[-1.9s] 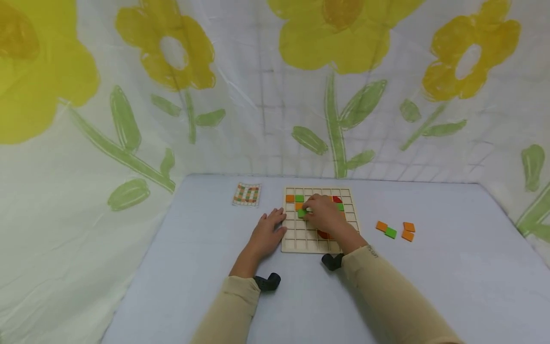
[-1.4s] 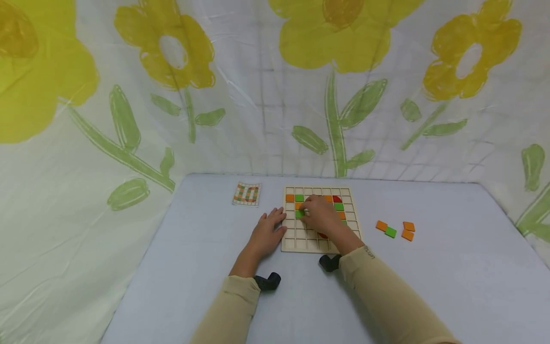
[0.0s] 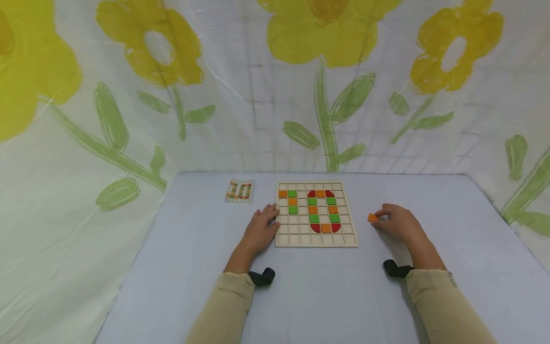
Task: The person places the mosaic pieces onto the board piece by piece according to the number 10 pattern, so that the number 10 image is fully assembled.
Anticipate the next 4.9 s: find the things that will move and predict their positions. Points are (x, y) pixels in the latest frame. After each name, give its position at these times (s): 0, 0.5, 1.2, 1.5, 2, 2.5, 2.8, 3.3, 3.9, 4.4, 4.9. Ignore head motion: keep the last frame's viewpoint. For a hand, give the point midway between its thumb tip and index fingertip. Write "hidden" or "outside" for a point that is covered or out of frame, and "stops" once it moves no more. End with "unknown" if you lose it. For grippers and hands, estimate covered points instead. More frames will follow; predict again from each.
orange square tile: (372, 218) (366, 213) (294, 216) stops
green square tile: (382, 225) (382, 225) (382, 225) (382, 225) (382, 225) (382, 225) (383, 223) (380, 224) (364, 216) (304, 220) (293, 226)
right hand: (371, 219) (363, 216) (291, 217) (290, 220) (311, 214) (378, 217) (380, 225) (378, 225) (362, 218) (302, 222) (291, 227)

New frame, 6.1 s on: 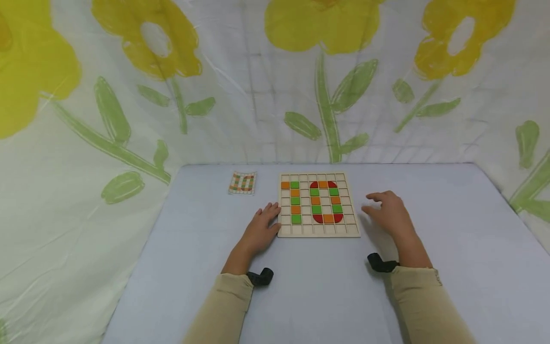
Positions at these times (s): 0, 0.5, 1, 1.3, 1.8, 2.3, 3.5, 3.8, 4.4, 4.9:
orange square tile: hidden (395, 207) (387, 206) (384, 206) (384, 204) (373, 202) (306, 212) stops
orange square tile: (392, 211) (392, 211) (392, 211) (392, 211) (392, 211) (392, 211) (392, 211) (387, 207) (378, 202) (314, 199)
right hand: (361, 203) (391, 210) (384, 207) (383, 207) (388, 208) (367, 204) (304, 211) (346, 195) (379, 205) (315, 205)

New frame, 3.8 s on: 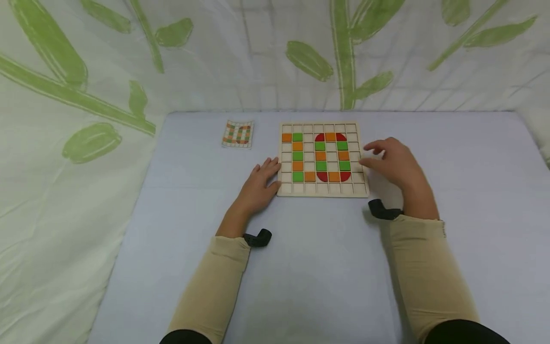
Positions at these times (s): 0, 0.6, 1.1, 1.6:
orange square tile: (401, 170) (396, 168) (322, 166) (285, 178)
right hand: (357, 157) (393, 169) (320, 168) (282, 179)

